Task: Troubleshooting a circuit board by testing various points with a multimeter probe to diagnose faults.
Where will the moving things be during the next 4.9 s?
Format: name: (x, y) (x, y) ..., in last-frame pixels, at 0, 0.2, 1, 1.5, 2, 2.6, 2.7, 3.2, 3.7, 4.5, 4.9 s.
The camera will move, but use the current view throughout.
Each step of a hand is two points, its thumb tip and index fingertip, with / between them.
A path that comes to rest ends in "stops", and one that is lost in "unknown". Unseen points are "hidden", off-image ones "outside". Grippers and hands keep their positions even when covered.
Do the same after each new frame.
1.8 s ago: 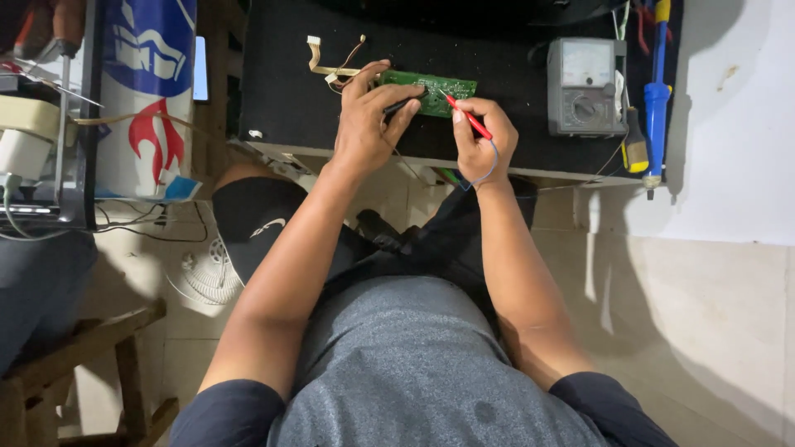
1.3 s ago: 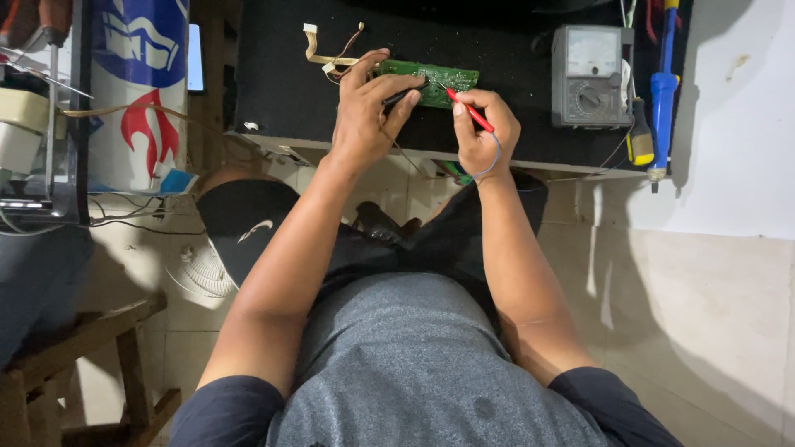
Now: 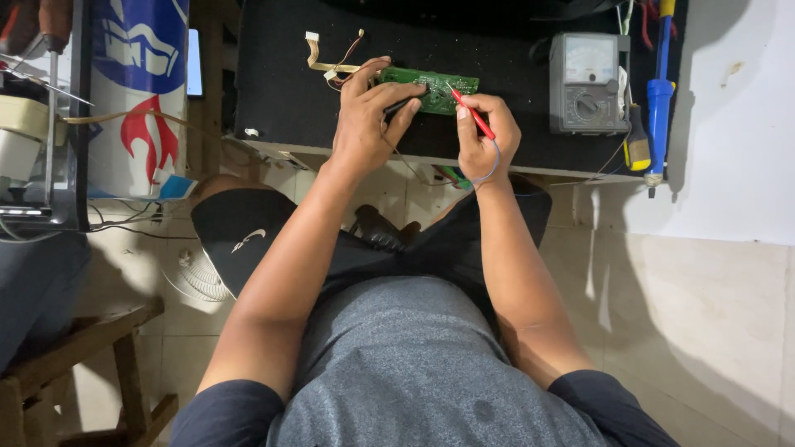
right hand: (465, 107)/(465, 102) (463, 108)/(463, 103) (462, 105)/(462, 99) (463, 108)/(460, 102) (453, 111)/(449, 102) stops

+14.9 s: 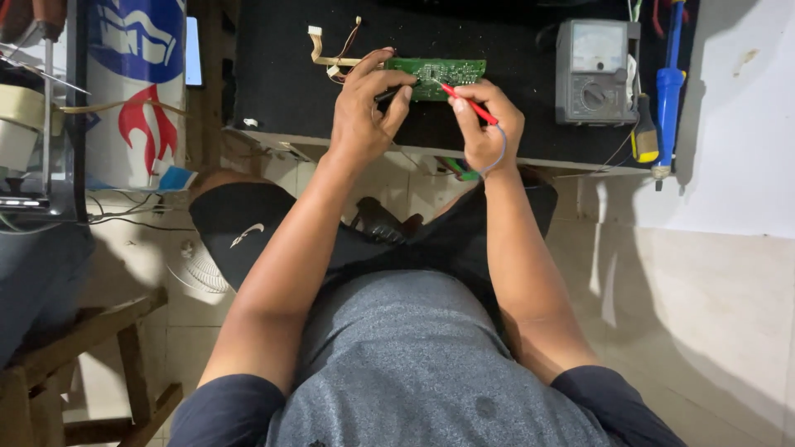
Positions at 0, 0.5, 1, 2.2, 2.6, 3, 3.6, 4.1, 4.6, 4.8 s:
right hand: (459, 98)/(454, 93) (469, 98)/(465, 90) (472, 98)/(469, 86) (469, 98)/(470, 89) (470, 99)/(468, 95) (466, 99)/(463, 100) stops

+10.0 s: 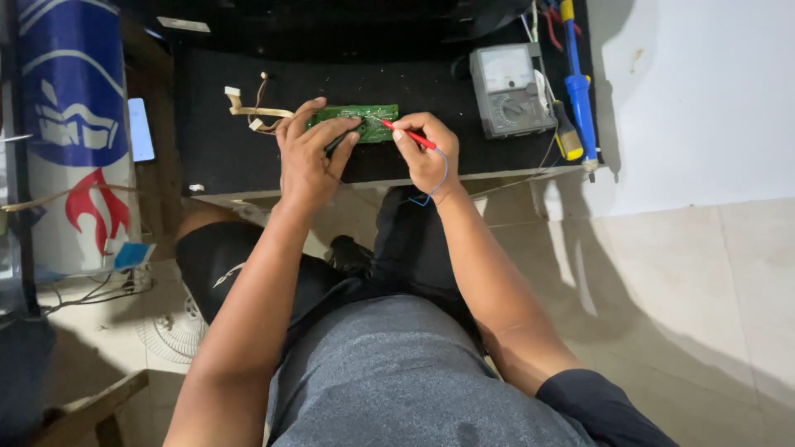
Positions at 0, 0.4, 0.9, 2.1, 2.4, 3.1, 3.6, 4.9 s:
red multimeter probe: (409, 134) (410, 137) (412, 134) (421, 131) (429, 126) (425, 117) stops
right hand: (398, 130)/(397, 126) (397, 134)/(395, 129) (401, 130)/(400, 127) (408, 127)/(400, 120) (415, 120)/(412, 116) (419, 110)/(416, 108) stops

